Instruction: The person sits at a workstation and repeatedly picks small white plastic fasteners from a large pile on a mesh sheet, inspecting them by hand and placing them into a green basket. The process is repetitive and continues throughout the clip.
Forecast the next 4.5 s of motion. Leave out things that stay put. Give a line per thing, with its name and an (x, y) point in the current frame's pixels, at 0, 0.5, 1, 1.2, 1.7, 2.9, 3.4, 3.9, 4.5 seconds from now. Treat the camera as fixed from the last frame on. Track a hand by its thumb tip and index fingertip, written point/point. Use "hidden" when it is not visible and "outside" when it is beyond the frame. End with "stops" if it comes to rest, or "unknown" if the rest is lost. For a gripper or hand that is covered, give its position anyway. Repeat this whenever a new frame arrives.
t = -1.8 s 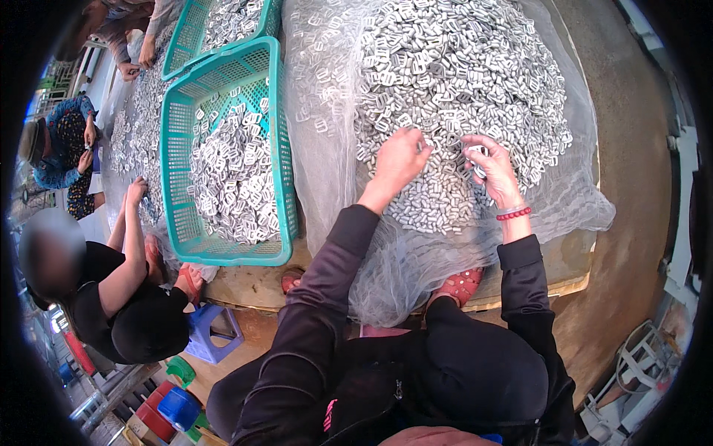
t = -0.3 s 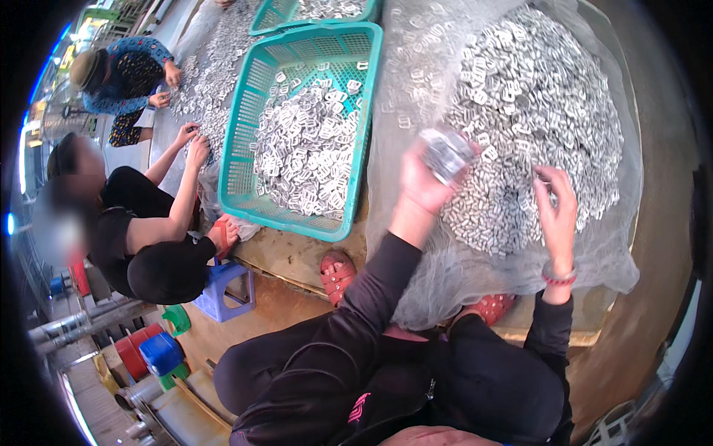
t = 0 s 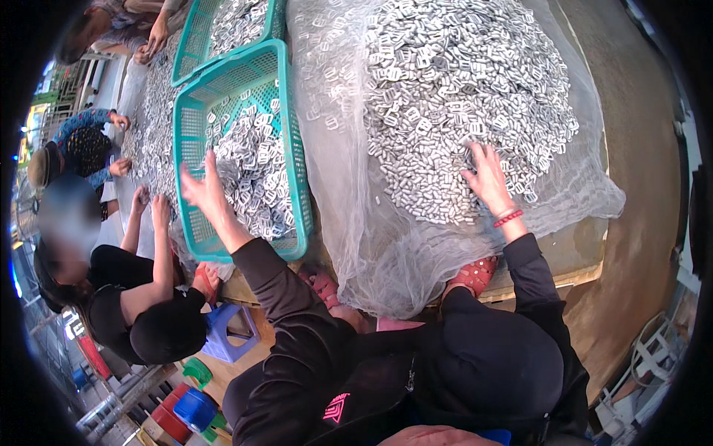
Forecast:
handful of white buckle fasteners: hidden (470, 155) (449, 159) (463, 161) (476, 164) (472, 118) (477, 134) (481, 150) (461, 150)
left hand: (202, 150)/(188, 153) (424, 133)/(427, 117) (411, 144)/(404, 133) (401, 142)/(394, 145) (429, 154)/(416, 146) (435, 135)/(419, 127) (444, 129)/(438, 116) (415, 141)/(413, 136) (453, 149)/(448, 135)
right hand: (468, 170)/(469, 142) (474, 149)/(472, 132) (441, 161)/(447, 147) (451, 161)/(456, 158) (478, 152)/(464, 140) (462, 123)/(461, 106) (458, 158)/(455, 152) (479, 136)/(479, 145) (463, 145)/(457, 142)

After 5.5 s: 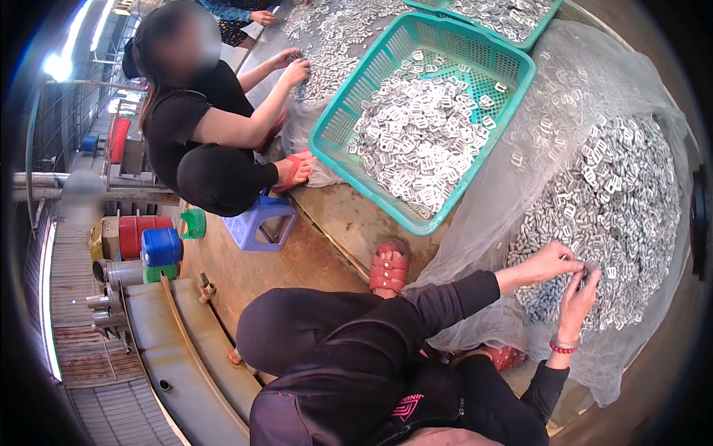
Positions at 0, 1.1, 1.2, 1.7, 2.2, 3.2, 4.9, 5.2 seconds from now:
handful of white buckle fasteners: (584, 274) (581, 272) (581, 271) (570, 273) (583, 271) (599, 292) (568, 270) (562, 273)
left hand: (578, 267)/(572, 269) (577, 269)/(581, 266) (577, 268)/(581, 265) (570, 265)/(573, 263) (576, 276)/(582, 261) (574, 253)/(577, 232) (558, 263)/(560, 257) (558, 255)/(561, 252)
right hand: (583, 271)/(586, 266) (587, 272)/(586, 261) (586, 274)/(586, 262) (575, 272)/(576, 260) (588, 268)/(586, 261) (600, 285)/(605, 278) (571, 270)/(571, 259) (567, 270)/(565, 259)

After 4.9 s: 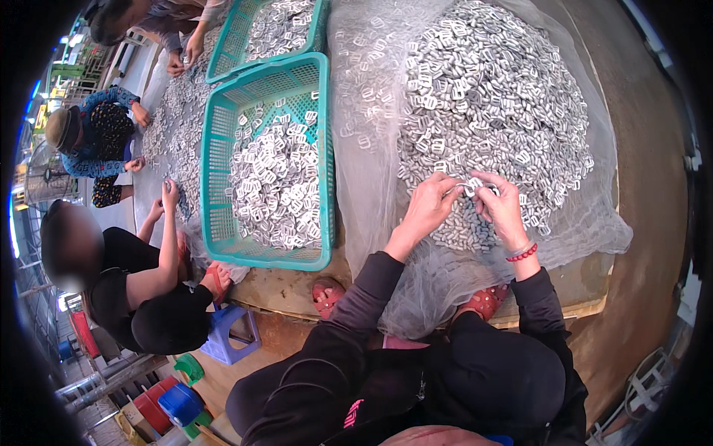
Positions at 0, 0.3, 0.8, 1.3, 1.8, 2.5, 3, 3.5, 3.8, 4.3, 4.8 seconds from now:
handful of white buckle fasteners: (476, 190) (471, 197) (444, 200) (247, 174) hidden hidden hidden hidden hidden hidden hidden
small handful of white buckle fasteners: hidden hidden hidden hidden hidden hidden (472, 178) (479, 193) (457, 187) (473, 196) (456, 197)
left hand: (460, 192)/(460, 185) (454, 187)/(456, 181) (430, 181)/(441, 174) (246, 162)/(225, 157) (454, 174)/(460, 166) (434, 190)/(442, 177) (461, 178)/(460, 165) (464, 180)/(464, 173) (444, 178)/(452, 174) (454, 198)/(450, 194) (439, 181)/(453, 178)
right hand: (478, 188)/(472, 178) (472, 192)/(464, 184) (450, 197)/(447, 181) (473, 189)/(476, 167) (485, 174)/(491, 143) (463, 182)/(456, 157) (480, 175)/(476, 171) (486, 175)/(483, 166) (464, 187)/(460, 178) (472, 190)/(471, 189) (473, 189)/(466, 179)

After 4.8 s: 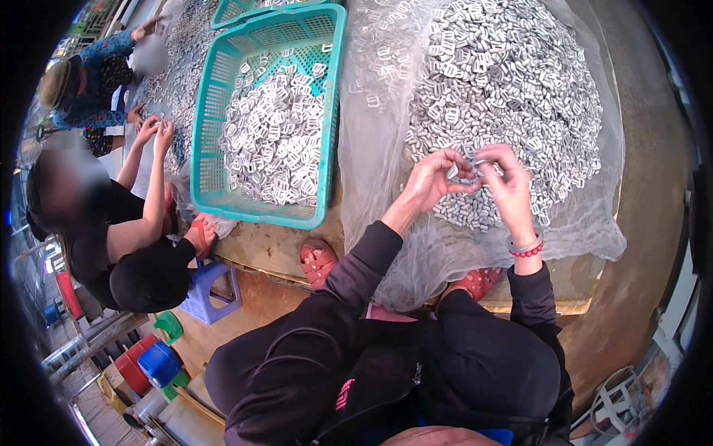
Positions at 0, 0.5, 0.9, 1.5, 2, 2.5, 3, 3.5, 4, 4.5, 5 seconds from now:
small handful of white buckle fasteners: (465, 173) (255, 130) hidden hidden hidden hidden hidden hidden hidden hidden hidden
handful of white buckle fasteners: hidden hidden hidden hidden hidden hidden (505, 163) (527, 173) (495, 159) (514, 170) (497, 171)
left hand: (448, 154)/(463, 154) (247, 107)/(258, 111) (425, 168)/(431, 146) (404, 111)/(409, 106) (387, 96)/(389, 69) (449, 161)/(464, 133) (455, 139)/(456, 122) (470, 140)/(468, 134) (458, 157)/(443, 148) (455, 155)/(448, 143) (464, 135)/(452, 130)
right hand: (483, 168)/(478, 156) (464, 196)/(458, 181) (499, 149)/(496, 133) (481, 153)/(475, 143) (461, 107)/(442, 81) (491, 178)/(480, 147) (511, 158)/(505, 146) (539, 161)/(526, 154) (485, 160)/(496, 154) (518, 154)/(511, 154) (495, 160)/(500, 165)

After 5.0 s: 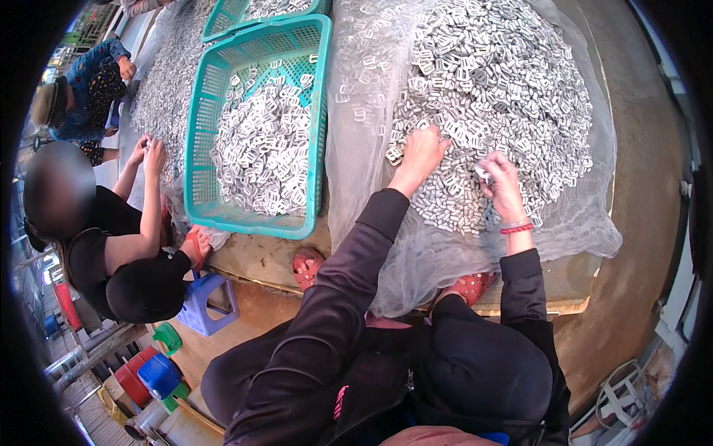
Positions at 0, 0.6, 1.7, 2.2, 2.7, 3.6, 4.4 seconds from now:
handful of white buckle fasteners: (486, 174) (477, 173) (509, 168) (457, 177) (472, 189) (473, 162) (510, 167)
left hand: (451, 140)/(440, 136) (451, 158)/(448, 151) (420, 148)/(423, 135) (441, 155)/(438, 147) (427, 141)/(426, 138) (435, 152)/(432, 152) (441, 178)/(439, 170)
right hand: (484, 164)/(489, 168) (471, 162)/(464, 153) (510, 157)/(504, 142) (449, 172)/(446, 168) (471, 168)/(459, 179) (467, 156)/(469, 151) (507, 151)/(498, 143)

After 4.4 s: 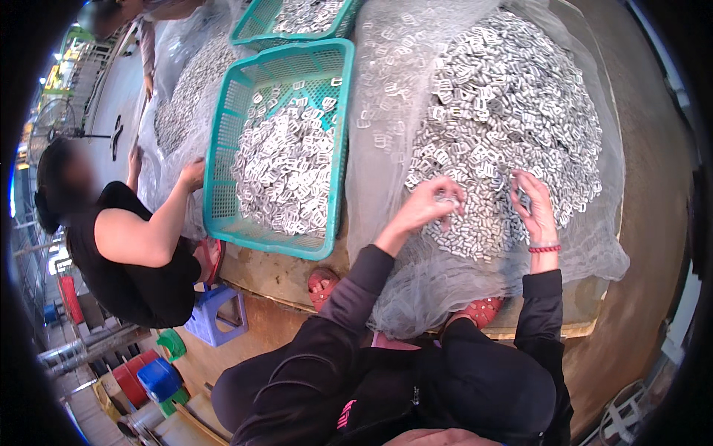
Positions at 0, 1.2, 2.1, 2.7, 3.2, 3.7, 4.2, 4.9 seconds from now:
handful of white buckle fasteners: (522, 195) (546, 210) (501, 217) (492, 207) (493, 214) (494, 215) (485, 217) (457, 213)
left hand: (457, 206)/(455, 198) (481, 173)/(480, 174) (489, 207)/(492, 188) (473, 201)/(481, 183) (482, 199)/(487, 183) (478, 205)/(479, 198) (467, 205)/(468, 198) (451, 185)/(470, 190)
right hand: (520, 179)/(512, 171) (552, 200)/(542, 176) (501, 204)/(493, 205) (489, 206)/(485, 199) (496, 208)/(492, 201) (493, 203)/(489, 200) (487, 206)/(480, 199) (460, 218)/(459, 212)

